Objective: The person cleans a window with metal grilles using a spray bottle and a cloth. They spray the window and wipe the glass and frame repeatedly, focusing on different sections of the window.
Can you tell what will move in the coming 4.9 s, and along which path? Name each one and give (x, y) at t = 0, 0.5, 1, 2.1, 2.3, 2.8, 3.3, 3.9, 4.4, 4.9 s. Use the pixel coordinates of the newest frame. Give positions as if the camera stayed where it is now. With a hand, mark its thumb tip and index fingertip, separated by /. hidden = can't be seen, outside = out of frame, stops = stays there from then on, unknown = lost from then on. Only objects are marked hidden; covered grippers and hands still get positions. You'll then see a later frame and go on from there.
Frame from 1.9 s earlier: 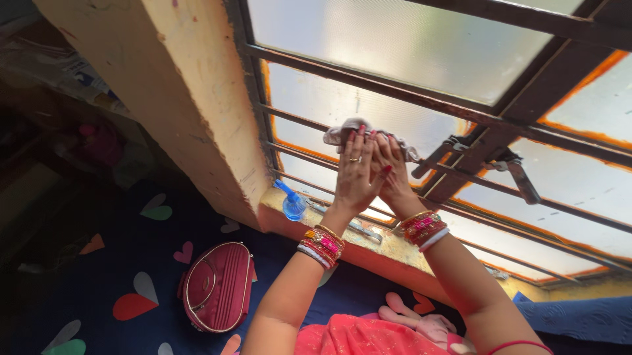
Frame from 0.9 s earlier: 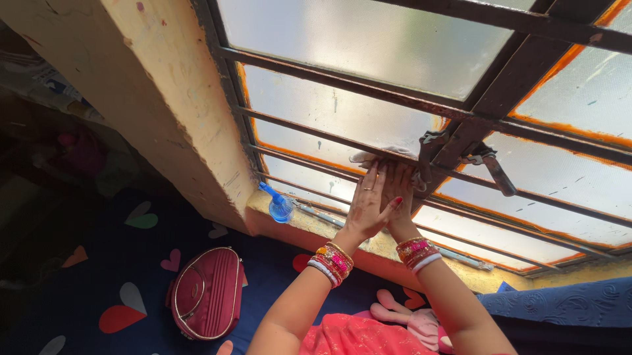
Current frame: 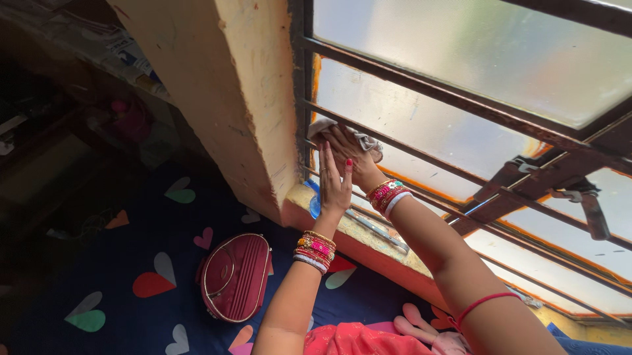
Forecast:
grey cleaning cloth: (346, 136) (378, 164) (426, 187) (345, 172) (326, 168) (392, 198) (409, 223) (345, 180) (329, 191) (380, 219)
blue spray bottle: (315, 201) (315, 201) (315, 201) (315, 201) (326, 199) (327, 198) (327, 198) (327, 194) (314, 221) (360, 246)
left hand: (351, 162)/(327, 142) (386, 182)/(367, 156) (445, 215)/(433, 188) (344, 214)/(336, 203) (333, 209)/(316, 199) (348, 218)/(323, 208) (365, 222)/(336, 214) (334, 200)/(321, 189) (322, 227)/(314, 218) (364, 253)/(360, 242)
right hand: (332, 156)/(322, 136) (369, 184)/(364, 164) (439, 209)/(435, 196) (354, 177)/(358, 172) (340, 170)/(335, 168) (413, 204)/(406, 197) (409, 228)/(411, 218) (346, 195)/(334, 188) (342, 207)/(336, 194) (390, 234)/(386, 221)

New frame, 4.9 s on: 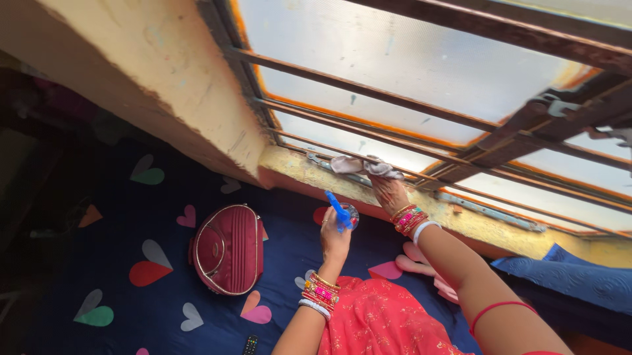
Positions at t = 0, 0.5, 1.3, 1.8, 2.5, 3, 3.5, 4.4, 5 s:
grey cleaning cloth: (363, 167) (399, 184) (485, 291) (476, 292) (431, 269) (329, 173) (318, 209) (380, 260) (463, 285)
blue spray bottle: (344, 215) (380, 225) (510, 238) (501, 232) (498, 227) (498, 227) (498, 227) (498, 227) (497, 235)
grey metal window stay: (346, 173) (346, 173) (346, 173) (346, 173) (348, 189) (320, 199) (313, 197) (319, 197) (322, 195)
left hand: (350, 219)/(344, 206) (381, 232)/(377, 216) (501, 250)/(506, 230) (471, 235)/(474, 215) (372, 204)/(382, 207) (338, 237)/(348, 237) (334, 240)/(341, 241) (351, 235)/(340, 231) (479, 248)/(474, 217)
right hand: (377, 181)/(371, 167) (409, 200)/(407, 193) (517, 291)/(508, 279) (499, 287)/(486, 276) (452, 252)/(437, 247) (331, 168)/(335, 164) (315, 193)/(318, 196) (389, 252)/(389, 245) (474, 246)/(501, 231)

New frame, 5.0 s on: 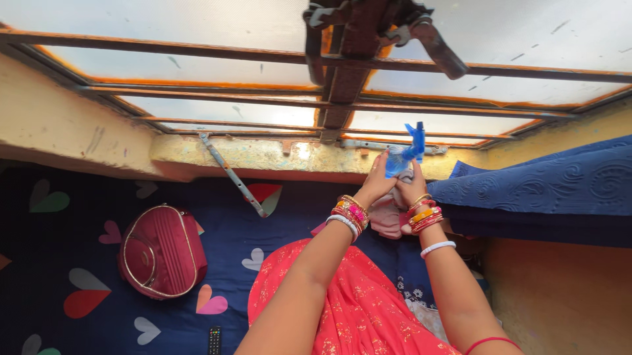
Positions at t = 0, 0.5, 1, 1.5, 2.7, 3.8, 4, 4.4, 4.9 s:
grey cleaning cloth: (390, 215) (347, 199) (343, 186) (391, 212) (411, 200) (478, 41) (477, 50) (471, 48) (439, 38)
blue spray bottle: (402, 160) (327, 156) (311, 142) stops
grey metal window stay: (389, 147) (389, 147) (389, 147) (401, 142) (422, 183) (406, 202) stops
left hand: (395, 177)/(385, 149) (329, 181)/(312, 154) (331, 182)/(318, 169) (353, 138)/(354, 136) (401, 229)/(400, 225) (383, 117)/(386, 92) (381, 89)/(392, 63) (374, 57)/(385, 32) (354, 59)/(367, 29)
right hand: (391, 176)/(412, 154) (332, 174)/(341, 150) (344, 172)/(350, 153) (400, 209)/(397, 198) (423, 182)/(417, 183) (456, 63)/(501, 19) (399, 36)/outside (465, 39)/(472, 9) (379, 52)/(377, 32)

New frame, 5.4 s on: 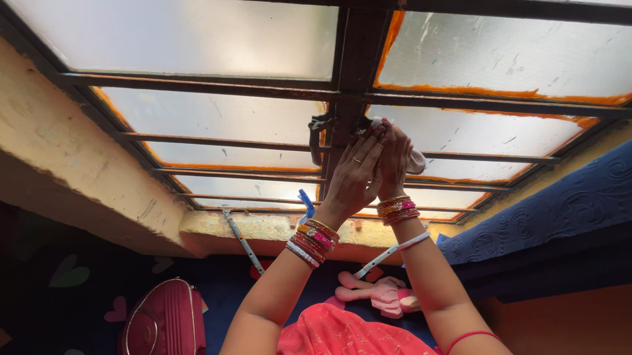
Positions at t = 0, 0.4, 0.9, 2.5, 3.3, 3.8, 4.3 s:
grey cleaning cloth: (405, 153) (401, 152) (579, 97) outside hidden hidden hidden
left hand: (378, 168)/(382, 136) (362, 166)/(376, 134) (403, 107)/(425, 88) outside outside outside outside
right hand: (372, 142)/(388, 120) (384, 154)/(396, 137) outside outside unknown

